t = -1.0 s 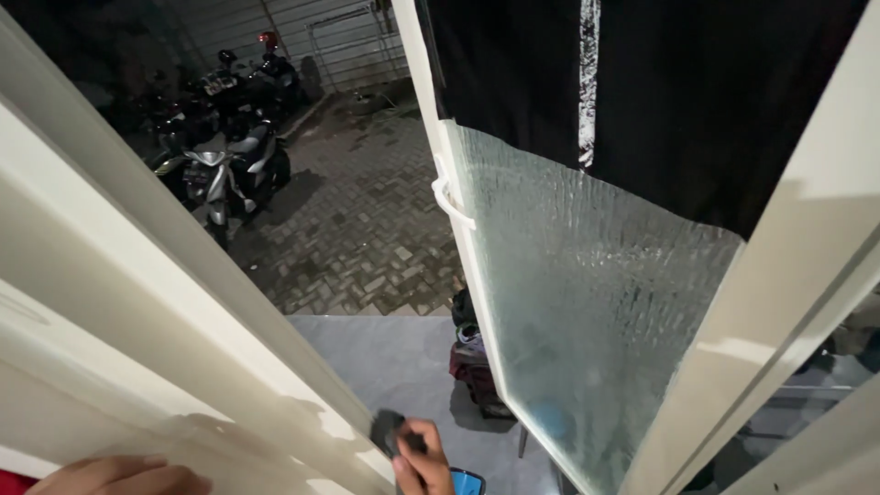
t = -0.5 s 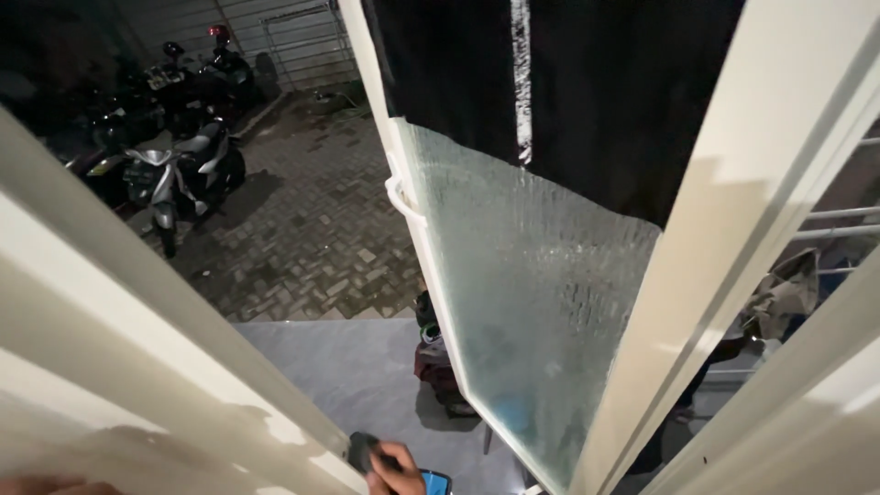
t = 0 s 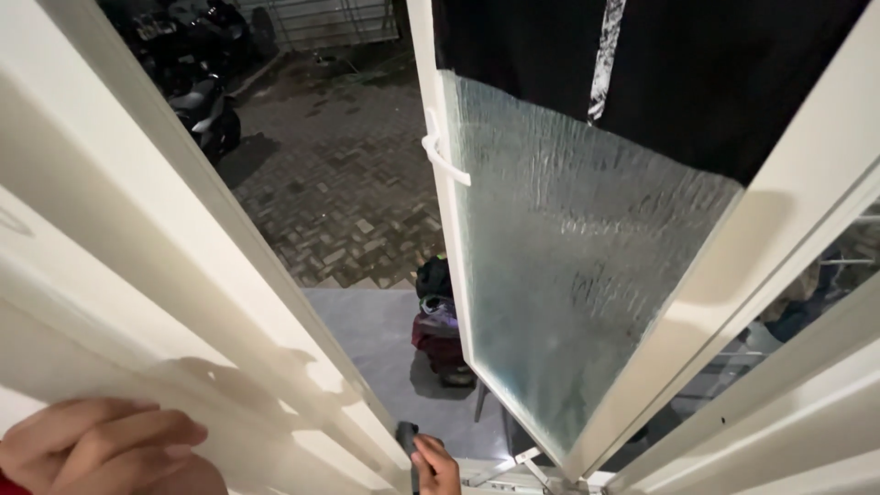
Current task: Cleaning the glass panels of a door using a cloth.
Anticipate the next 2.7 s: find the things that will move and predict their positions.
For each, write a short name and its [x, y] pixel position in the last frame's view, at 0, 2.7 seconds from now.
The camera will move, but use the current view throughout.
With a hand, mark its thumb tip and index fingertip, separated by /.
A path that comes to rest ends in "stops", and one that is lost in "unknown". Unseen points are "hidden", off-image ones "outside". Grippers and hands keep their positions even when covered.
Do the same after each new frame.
gray cloth with yellow trim: [408, 443] [502, 439]
left hand: [133, 449]/[157, 453] [319, 490]/[276, 422]
right hand: [415, 453]/[416, 438] [497, 455]/[490, 431]

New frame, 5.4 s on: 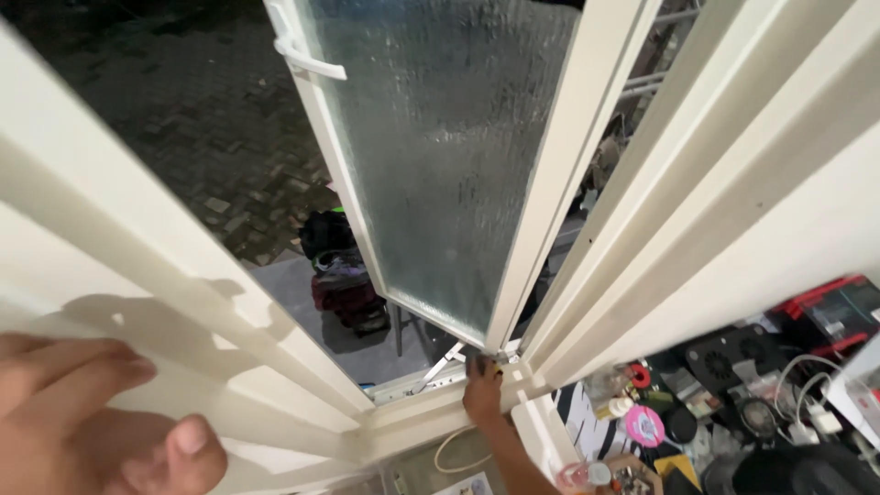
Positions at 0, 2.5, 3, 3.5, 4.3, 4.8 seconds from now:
gray cloth with yellow trim: [481, 366] hidden hidden hidden outside outside
white-framed glass window with black covering: [440, 138] [402, 149] [406, 157] [436, 166] [437, 137] [451, 128]
left hand: [199, 395]/[135, 370] [293, 259]/[282, 246] [313, 270]/[300, 266] [324, 292]/[327, 301] [343, 268]/[334, 284] unknown

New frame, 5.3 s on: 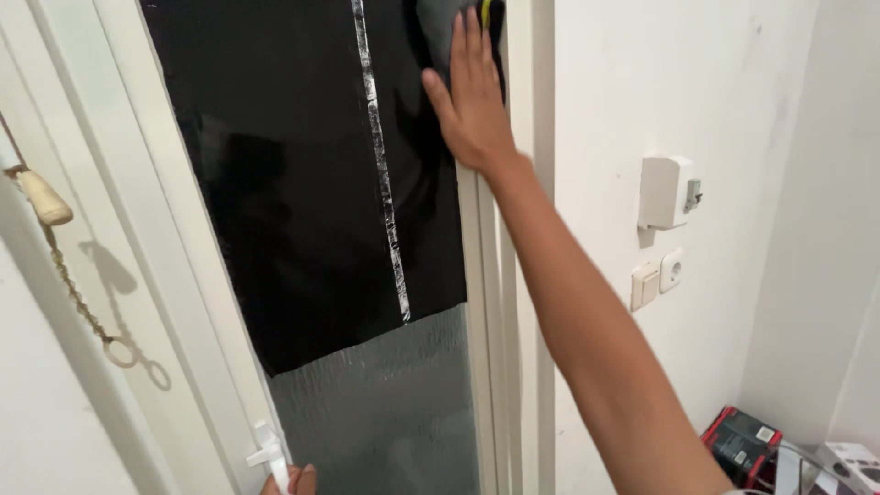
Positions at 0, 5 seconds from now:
gray cloth with yellow trim: [461, 28] [502, 60]
left hand: [309, 463]/[299, 480] [321, 444]/[313, 449]
right hand: [428, 72]/[462, 15] [502, 87]/[505, 31]

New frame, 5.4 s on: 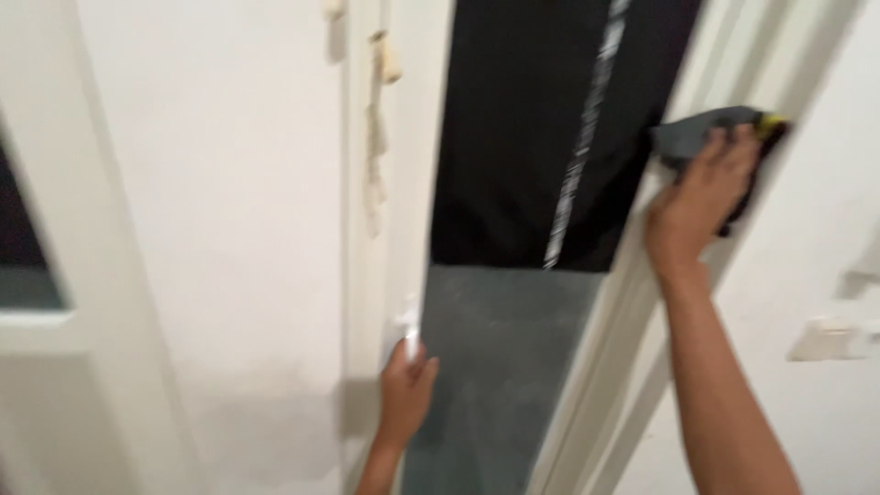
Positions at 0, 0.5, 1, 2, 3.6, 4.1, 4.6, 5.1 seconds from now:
gray cloth with yellow trim: [715, 151] [629, 246] [634, 256] [642, 273] [434, 361] [537, 311] [451, 335] [456, 377]
left hand: [432, 359]/[423, 351] outside outside outside unknown
right hand: [690, 172]/[721, 128] [637, 285]/[628, 266] [646, 308]/[635, 301] [647, 306]/[640, 298] [417, 385]/[423, 355] [511, 326]/[527, 291] [439, 365]/[426, 330] [447, 400]/[429, 377]

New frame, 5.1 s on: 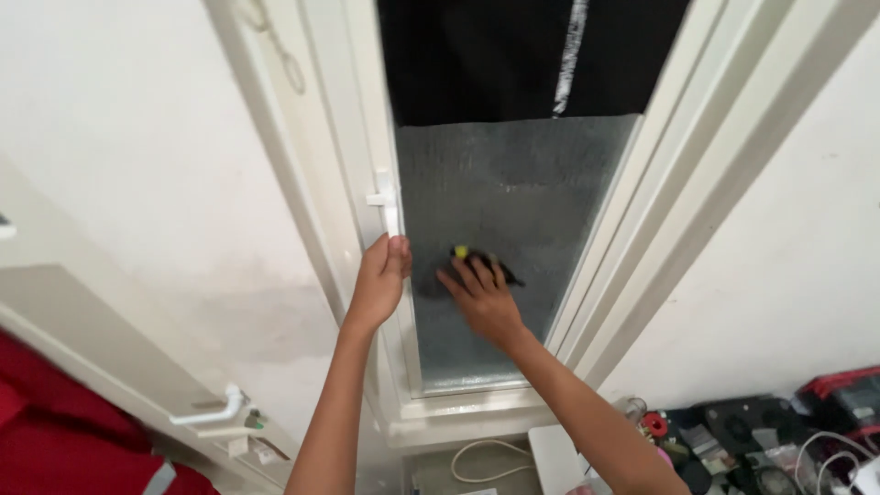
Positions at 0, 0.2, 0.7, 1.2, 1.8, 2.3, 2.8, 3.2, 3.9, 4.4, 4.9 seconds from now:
gray cloth with yellow trim: [470, 272] [486, 316] [587, 176] [549, 296] [574, 250] [574, 276] outside [706, 67] [680, 20] [530, 86] [454, 163]
right hand: [462, 294]/[441, 274] [499, 328]/[464, 314] [559, 211]/[575, 160] [534, 315]/[547, 279] [548, 271]/[566, 235] [590, 297]/[595, 263] outside [651, 103]/[712, 39] [637, 34]/outside [492, 116]/[524, 56] [432, 197]/[428, 153]

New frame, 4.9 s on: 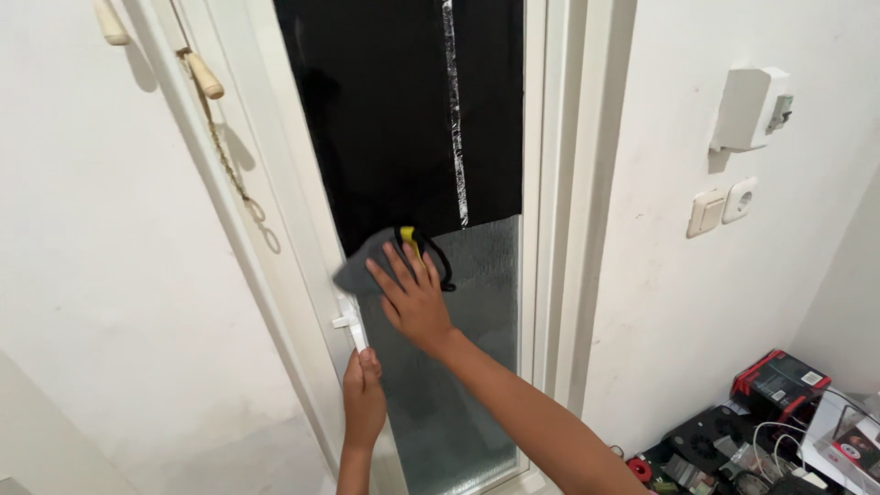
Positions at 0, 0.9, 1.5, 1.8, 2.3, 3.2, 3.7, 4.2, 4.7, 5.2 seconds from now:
gray cloth with yellow trim: [393, 264] [515, 48] [377, 131] [365, 223] [420, 303] [335, 118] [382, 287] [449, 320] [508, 22] [506, 176]
right hand: [383, 295]/[372, 261] [495, 58]/[509, 10] [373, 171]/[357, 123] [367, 255]/[340, 222] [423, 331]/[404, 328] [337, 175]/[303, 110] [381, 322]/[353, 292] [451, 344]/[427, 345] [506, 67]/[497, 7] [478, 204]/[491, 158]

